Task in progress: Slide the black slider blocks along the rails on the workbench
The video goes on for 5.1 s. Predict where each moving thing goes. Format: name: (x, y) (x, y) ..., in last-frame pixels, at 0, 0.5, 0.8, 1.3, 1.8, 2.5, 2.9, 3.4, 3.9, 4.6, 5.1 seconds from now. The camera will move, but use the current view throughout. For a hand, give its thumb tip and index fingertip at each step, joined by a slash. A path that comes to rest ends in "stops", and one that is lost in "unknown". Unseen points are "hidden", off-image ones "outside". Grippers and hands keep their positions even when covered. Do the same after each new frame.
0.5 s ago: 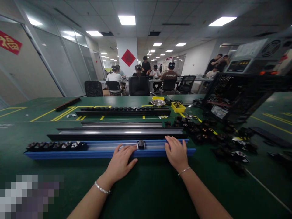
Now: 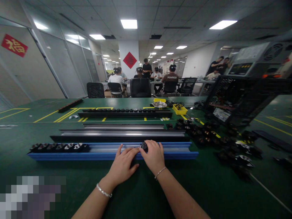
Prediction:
black slider block: (144, 146) (145, 146) (146, 146) (148, 146) (149, 146) (153, 146) (156, 146) (158, 146) (161, 146) (162, 146) (164, 146)
right hand: (142, 148)/(144, 142) (143, 147)/(145, 143) (144, 147)/(146, 143) (146, 147)/(148, 143) (148, 147)/(149, 142) (152, 147)/(154, 142) (155, 147)/(156, 142) (158, 147)/(159, 142) (160, 147)/(161, 143) (161, 148)/(164, 143) (163, 147)/(165, 143)

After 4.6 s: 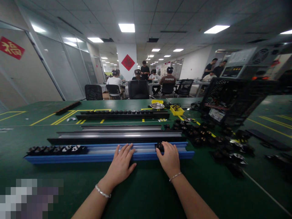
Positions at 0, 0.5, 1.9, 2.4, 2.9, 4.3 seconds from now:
black slider block: (160, 147) (162, 147) (167, 146) (169, 146) (171, 146) (179, 146)
right hand: (158, 148)/(161, 144) (161, 148)/(163, 143) (167, 148)/(169, 143) (169, 148)/(170, 143) (172, 147)/(173, 143) (179, 147)/(180, 143)

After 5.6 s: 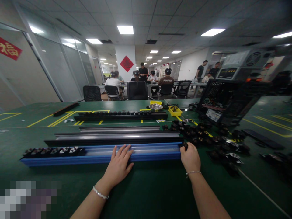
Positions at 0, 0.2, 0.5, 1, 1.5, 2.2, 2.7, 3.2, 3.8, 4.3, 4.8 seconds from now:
black slider block: (185, 146) (187, 146) (189, 146) (198, 147) (210, 156) hidden hidden hidden hidden hidden hidden
black slider block: (79, 151) (79, 151) (79, 151) (79, 151) (79, 151) (79, 151) (82, 151) (83, 151) (85, 151) stops
right hand: (184, 146)/(184, 144) (185, 146)/(185, 144) (187, 146)/(187, 143) (196, 147)/(196, 145) (206, 154)/(208, 153) (196, 148)/(201, 141) (173, 148)/(172, 142) stops

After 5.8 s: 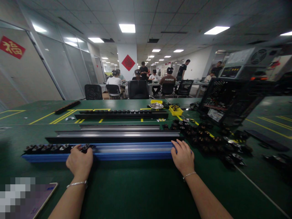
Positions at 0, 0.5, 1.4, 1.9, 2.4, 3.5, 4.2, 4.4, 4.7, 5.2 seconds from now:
black slider block: (88, 148) (89, 148) (92, 147) (94, 148) (95, 148) (97, 148) (100, 148) (101, 147) (102, 147) (105, 147)
left hand: (90, 147)/(81, 145) (91, 147)/(81, 145) (95, 147)/(84, 144) (96, 146)/(86, 144) (98, 147)/(89, 144) (100, 147)/(91, 143) (103, 147)/(95, 143) (103, 147)/(95, 143) (105, 147)/(97, 143) (108, 147)/(100, 143)

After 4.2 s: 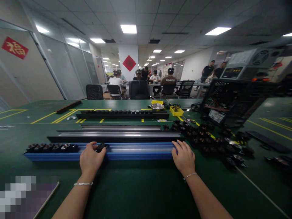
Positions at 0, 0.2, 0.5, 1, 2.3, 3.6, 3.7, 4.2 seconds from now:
black slider block: (101, 147) (102, 147) (103, 147) (106, 147) (109, 148) (114, 147) (115, 147) (117, 147)
left hand: (104, 147)/(96, 143) (104, 147)/(96, 143) (106, 147)/(98, 143) (108, 147)/(101, 143) (110, 148)/(104, 144) (114, 149)/(109, 147) (115, 149)/(110, 147) (116, 149)/(112, 147)

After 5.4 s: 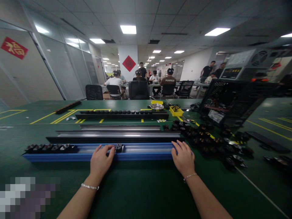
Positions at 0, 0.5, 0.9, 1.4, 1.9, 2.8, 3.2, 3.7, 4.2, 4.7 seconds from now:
black slider block: (119, 148) (119, 148) (123, 148) (125, 148) (128, 148) (131, 148) (133, 148) (135, 148) (138, 148) (139, 147)
left hand: (114, 148)/(114, 147) (113, 148)/(114, 150) (117, 150)/(117, 150) (119, 152)/(120, 151) (121, 155)/(123, 151) (124, 157)/(127, 151) (125, 159)/(130, 151) (128, 160)/(132, 151) (130, 162)/(134, 151) (132, 164)/(136, 151)
right hand: (174, 148)/(172, 142) (174, 148)/(172, 142) (174, 148)/(172, 142) (174, 148)/(172, 142) (174, 148)/(172, 143) (174, 148)/(172, 142) (174, 148)/(172, 142) (174, 148)/(172, 142) (174, 148)/(172, 142) (166, 149)/(165, 142)

